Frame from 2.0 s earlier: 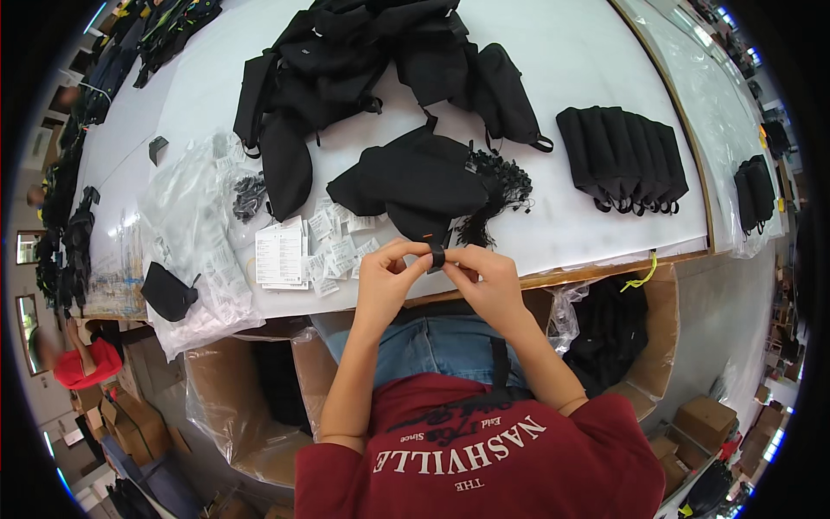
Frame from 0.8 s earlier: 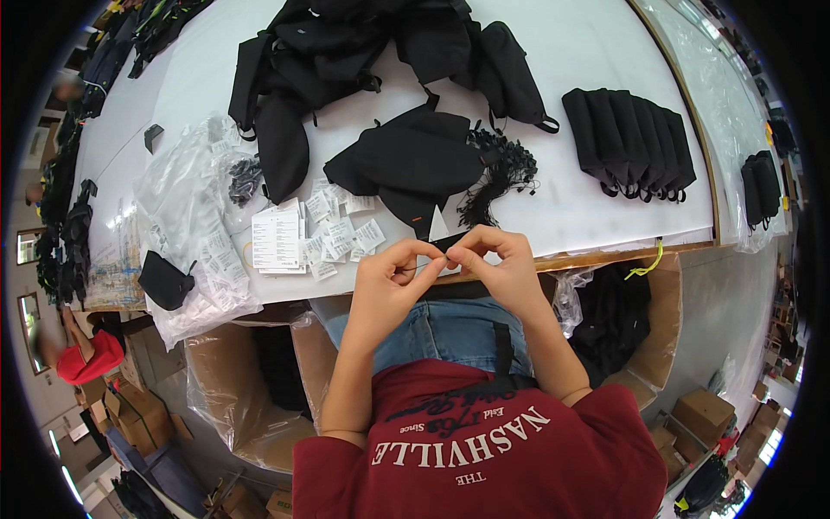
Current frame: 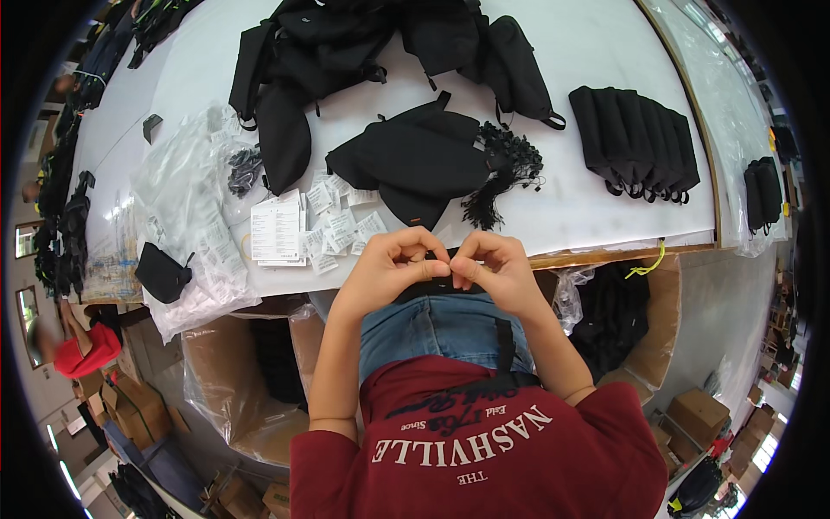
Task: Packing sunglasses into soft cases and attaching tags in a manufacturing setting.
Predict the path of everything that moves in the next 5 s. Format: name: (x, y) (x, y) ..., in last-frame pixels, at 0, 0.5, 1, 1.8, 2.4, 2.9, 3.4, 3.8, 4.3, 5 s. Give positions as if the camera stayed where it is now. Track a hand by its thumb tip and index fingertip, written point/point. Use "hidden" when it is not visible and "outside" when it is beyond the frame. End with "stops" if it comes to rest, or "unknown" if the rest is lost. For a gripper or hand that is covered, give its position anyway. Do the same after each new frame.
black zippered soft case: (418, 209) (426, 211) (497, 212) (464, 243) (453, 258) (420, 258) (394, 264) (414, 319) (431, 339) (429, 325)
black and white hang tag: (450, 257) (463, 269) hidden hidden hidden hidden (469, 237) (512, 208) (494, 197) (514, 187)
left hand: (446, 270)/(440, 265) (447, 282)/(445, 276) (439, 235)/(446, 201) (445, 272)/(449, 255) (424, 303)/(442, 285) (408, 296)/(412, 275) (380, 289)/(386, 265) (395, 331)/(390, 325) (423, 363)/(417, 354) (412, 349)/(402, 336)
right hand: (452, 264)/(456, 269) (465, 197)/(456, 210) (499, 188)/(523, 206) (508, 248)/(530, 248) (474, 246)/(493, 242) (471, 276)/(443, 218) (465, 232)/(448, 231) (514, 204)/(508, 207) (506, 176)/(491, 209) (533, 171)/(509, 180)

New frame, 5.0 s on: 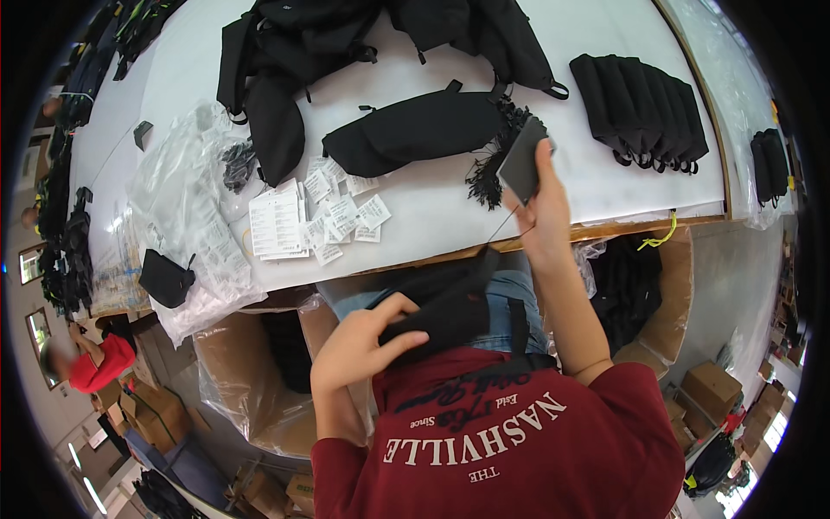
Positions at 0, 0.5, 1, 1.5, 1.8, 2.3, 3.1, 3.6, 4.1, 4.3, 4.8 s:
black zippered soft case: (441, 309) (446, 287) (439, 305) (438, 271) (441, 251) (370, 235) (398, 246) (429, 262) (432, 262) (428, 259) (361, 240)
black and white hang tag: (523, 161) (438, 254) hidden hidden hidden hidden hidden hidden hidden hidden hidden
small white sachet: (373, 211) (373, 211) (373, 211) (374, 207) (425, 225) hidden hidden hidden hidden hidden hidden
left hand: (424, 335)/(414, 322) (441, 319)/(435, 300) (399, 239)/(390, 220) (381, 209)/(371, 198) (403, 224)/(395, 206) (382, 254)/(382, 220) (401, 262)/(403, 226) (433, 274)/(434, 232) (437, 267)/(439, 229) (427, 256)/(429, 224) (339, 220)/(360, 220)
right hand: (543, 144)/(517, 154) (443, 273)/(482, 265) (466, 323)/(488, 298) (475, 299)/(497, 283) (474, 279)/(501, 266) (432, 276)/(441, 260) (436, 261)/(453, 246) (447, 184)/(425, 156) (463, 218)/(463, 195) (459, 217)/(464, 208) (422, 317)/(426, 311)

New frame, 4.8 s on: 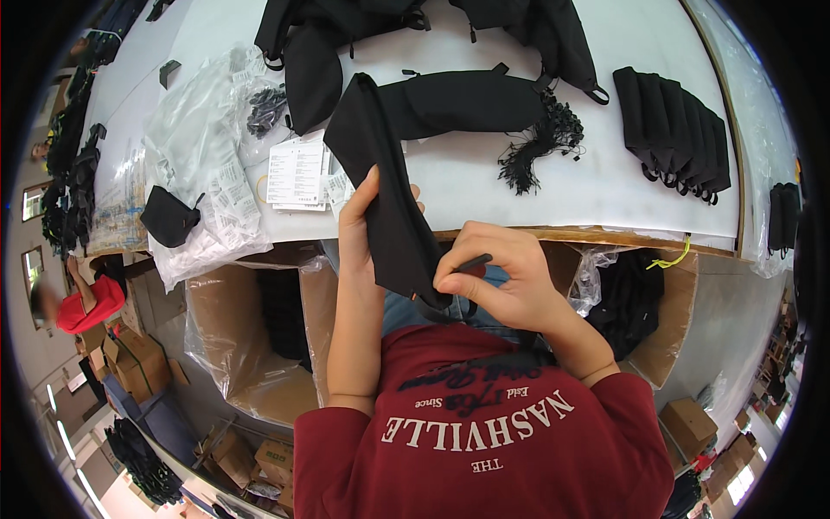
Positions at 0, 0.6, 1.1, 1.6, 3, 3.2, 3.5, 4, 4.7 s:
black zippered soft case: (389, 195) (416, 188) (434, 227) (436, 220) (729, 124) (756, 160) (730, 157) stops
black and white hang tag: hidden hidden hidden hidden hidden hidden (282, 168) (277, 175) (338, 207)
left hand: (369, 172)/(390, 176) (362, 192)/(390, 173) (389, 239)/(375, 203) (384, 233)/(369, 205) (301, 175)/(273, 153) (287, 179)/(251, 163) (288, 183)/(252, 173) (272, 184)/(245, 178) (324, 195)/(308, 176)
right hand: (442, 285)/(446, 279) (470, 231)/(445, 188) (502, 224)/(490, 178) (517, 228)/(498, 180) (718, 183)/(732, 171) (748, 188)/(759, 185) (726, 183)/(734, 177) (729, 187)/(731, 175) (608, 155)/(610, 159)

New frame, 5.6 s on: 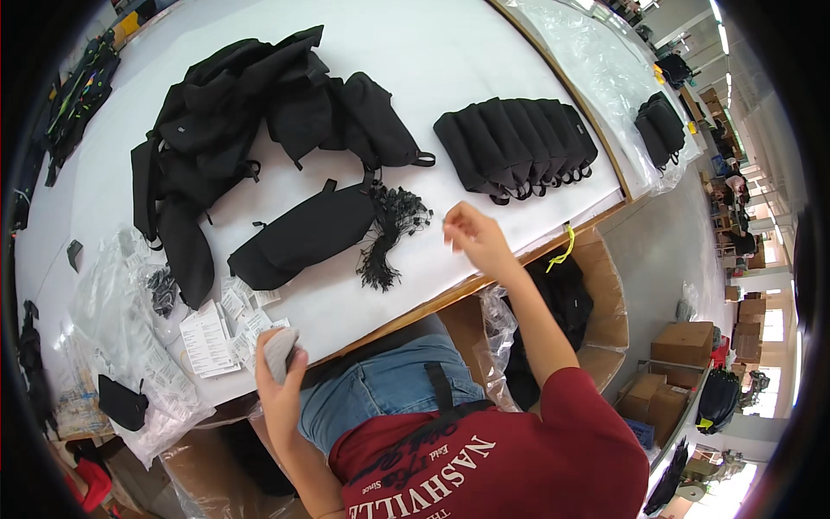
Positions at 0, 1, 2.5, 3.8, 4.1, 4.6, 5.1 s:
black zippered soft case: (316, 228) (316, 228) (311, 234) (300, 267) (297, 274) (281, 281) (292, 286)
black and white hang tag: (280, 353) (352, 337) (399, 300) hidden hidden (336, 324) (353, 326)
thin black tag string: (450, 231) (364, 317) (408, 304) (372, 299) (348, 330) (345, 325) (351, 338)
left hand: (307, 355)/(285, 333) (355, 340)/(351, 332) (307, 307)/(310, 275) (345, 331)/(343, 314) (333, 341)/(326, 330) (303, 349)/(301, 346) (339, 358)/(330, 352)
right hand: (444, 231)/(450, 230) (370, 321)/(370, 312) (411, 308)/(413, 311) (382, 309)/(385, 306) (354, 335)/(350, 328) (374, 321)/(370, 310) (372, 325)/(363, 317)

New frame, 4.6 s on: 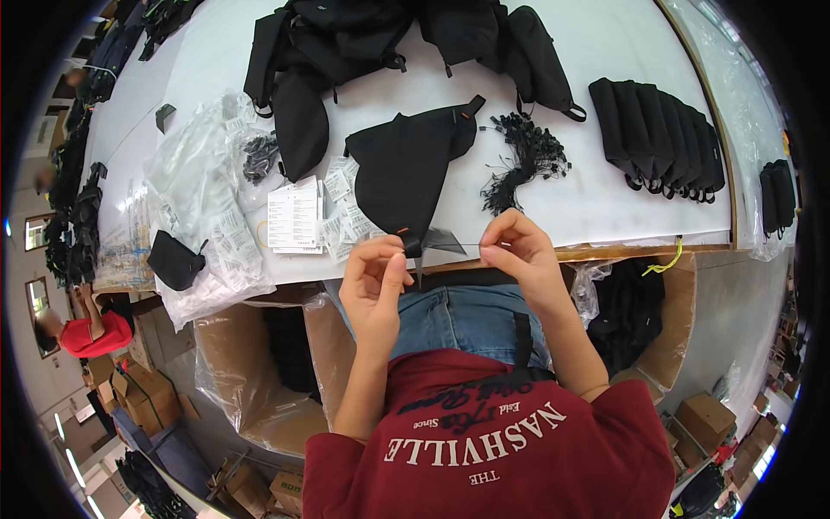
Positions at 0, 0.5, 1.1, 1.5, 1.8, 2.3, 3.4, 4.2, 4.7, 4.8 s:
black zippered soft case: (402, 178) (414, 185) (414, 185) (414, 185) (414, 185) (420, 199) (452, 243) (462, 258) (449, 257) (449, 255)
black and white hang tag: (442, 241) (463, 248) (471, 236) (465, 239) (471, 237) (486, 277) hidden hidden hidden hidden
thin black tag string: (454, 244) (459, 260) (463, 275) (464, 275) (463, 276) (478, 292) hidden hidden hidden hidden
left hand: (400, 256)/(398, 251) (439, 276)/(431, 267) (457, 284)/(453, 279) (457, 286)/(453, 282) (460, 286)/(452, 273) (480, 301)/(476, 287) (402, 236)/(349, 169) (430, 275)/(438, 263) (429, 286)/(439, 266) (427, 290)/(438, 271)
right hand: (485, 251)/(485, 238) (485, 252)/(479, 242) (471, 277)/(466, 257) (472, 274)/(467, 254) (472, 281)/(469, 258) (499, 220)/(487, 206) (492, 236)/(492, 240) (484, 251)/(486, 247) (472, 257)/(470, 254) (475, 242)/(471, 235)

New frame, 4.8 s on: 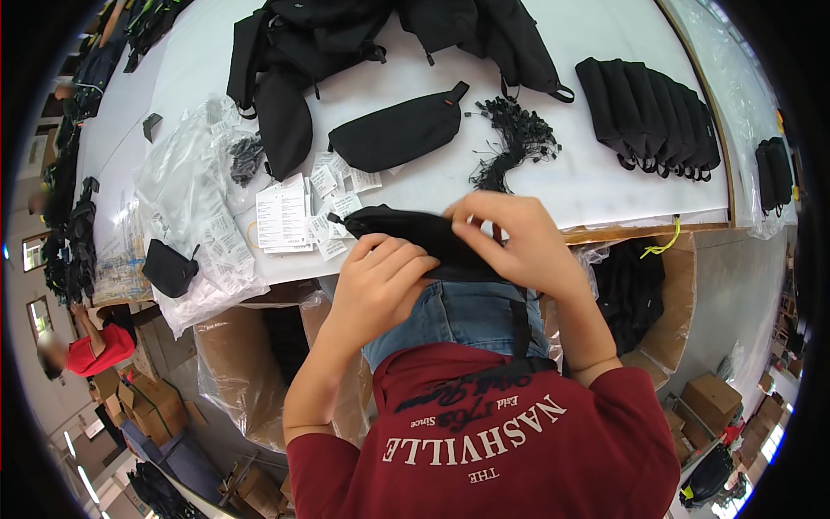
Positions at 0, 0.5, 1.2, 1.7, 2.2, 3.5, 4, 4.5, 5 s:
black zippered soft case: (438, 244) (435, 242) (422, 244) (408, 211) (410, 207) (423, 209) (414, 208) (415, 209) (424, 209)
black and white hang tag: hidden hidden (542, 284) (575, 182) (518, 129) hidden hidden hidden hidden
thin black tag string: hidden hidden hidden (514, 191) (489, 176) hidden hidden hidden hidden
small white sachet: hidden hidden hidden hidden hidden hidden (337, 215) (332, 190) (405, 194)
left hand: (420, 281)/(429, 261) (441, 273)/(453, 239) (416, 269)/(401, 233) (412, 240)/(395, 207) (416, 241)/(405, 207) (417, 225)/(416, 207) (354, 212)/(335, 196) (348, 202)/(333, 187) (410, 223)/(410, 209)
right hand: (464, 229)/(461, 223) (489, 242)/(492, 220) (544, 299)/(542, 282) (570, 199)/(563, 188) (531, 119)/(514, 133) (453, 230)/(463, 212) (455, 224)/(465, 208) (455, 227)/(466, 213) (455, 229)/(465, 215)

